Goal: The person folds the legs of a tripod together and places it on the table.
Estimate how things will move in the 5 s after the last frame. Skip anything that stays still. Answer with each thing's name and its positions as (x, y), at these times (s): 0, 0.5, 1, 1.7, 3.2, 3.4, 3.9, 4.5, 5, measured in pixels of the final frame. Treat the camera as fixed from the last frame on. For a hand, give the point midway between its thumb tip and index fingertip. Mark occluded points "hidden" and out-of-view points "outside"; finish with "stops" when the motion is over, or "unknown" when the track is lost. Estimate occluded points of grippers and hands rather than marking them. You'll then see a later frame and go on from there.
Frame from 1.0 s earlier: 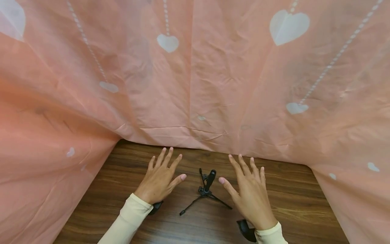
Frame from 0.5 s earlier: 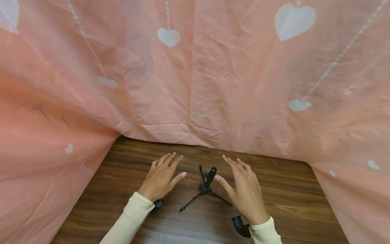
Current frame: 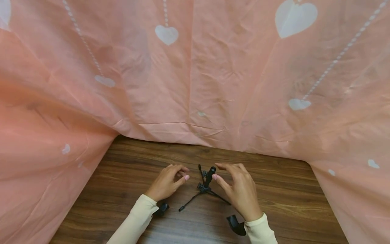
black mini tripod: (204, 186) (204, 186) (206, 186) (206, 188) (205, 203) stops
left hand: (193, 174) (200, 179) (204, 183) (205, 186) (204, 200) stops
right hand: (218, 171) (216, 170) (214, 169) (215, 172) (215, 189) (214, 191) stops

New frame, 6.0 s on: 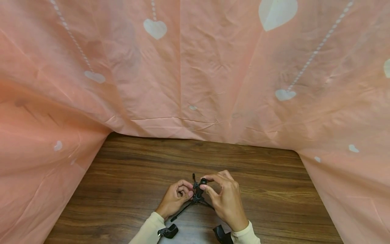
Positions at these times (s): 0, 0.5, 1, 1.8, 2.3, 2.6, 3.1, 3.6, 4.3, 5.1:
left hand: (197, 191) (197, 192) (197, 192) (197, 191) (197, 192) (197, 192) (198, 191) (197, 191) (196, 191) (190, 178)
right hand: (204, 183) (204, 183) (206, 182) (205, 184) (205, 185) (205, 185) (205, 185) (205, 186) (202, 186) (209, 189)

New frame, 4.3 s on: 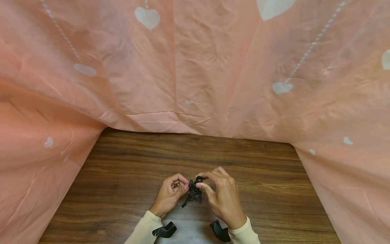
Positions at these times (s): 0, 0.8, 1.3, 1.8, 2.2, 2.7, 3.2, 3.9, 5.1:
left hand: (193, 186) (186, 174) (207, 177) (210, 181) (209, 183) (208, 184) (209, 184) (204, 181) (201, 182)
right hand: (199, 181) (206, 184) (204, 196) (203, 200) (204, 200) stops

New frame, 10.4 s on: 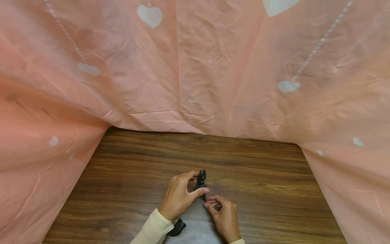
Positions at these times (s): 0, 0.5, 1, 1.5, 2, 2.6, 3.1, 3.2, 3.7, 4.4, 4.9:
black mini tripod: (200, 185) (200, 184) (200, 185) (199, 183) (200, 184) (200, 187) (197, 186) (197, 186) (197, 179) (195, 169) (194, 169)
left hand: (210, 182) (209, 181) (209, 181) (208, 180) (210, 179) (211, 179) (208, 175) (207, 175) (197, 167) (180, 155) (175, 153)
right hand: (208, 202) (207, 202) (207, 201) (206, 199) (208, 201) (209, 202) (208, 202) (208, 202) (212, 197) (214, 185) (215, 182)

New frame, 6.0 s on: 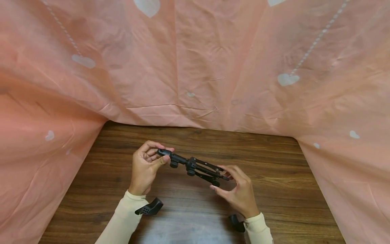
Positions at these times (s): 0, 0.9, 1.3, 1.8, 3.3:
black mini tripod: (193, 165) (195, 174) (195, 175) (194, 177) (190, 188)
left hand: (171, 153) (175, 170) (174, 172) (173, 174) (173, 185)
right hand: (218, 177) (223, 183) (223, 184) (221, 185) (215, 194)

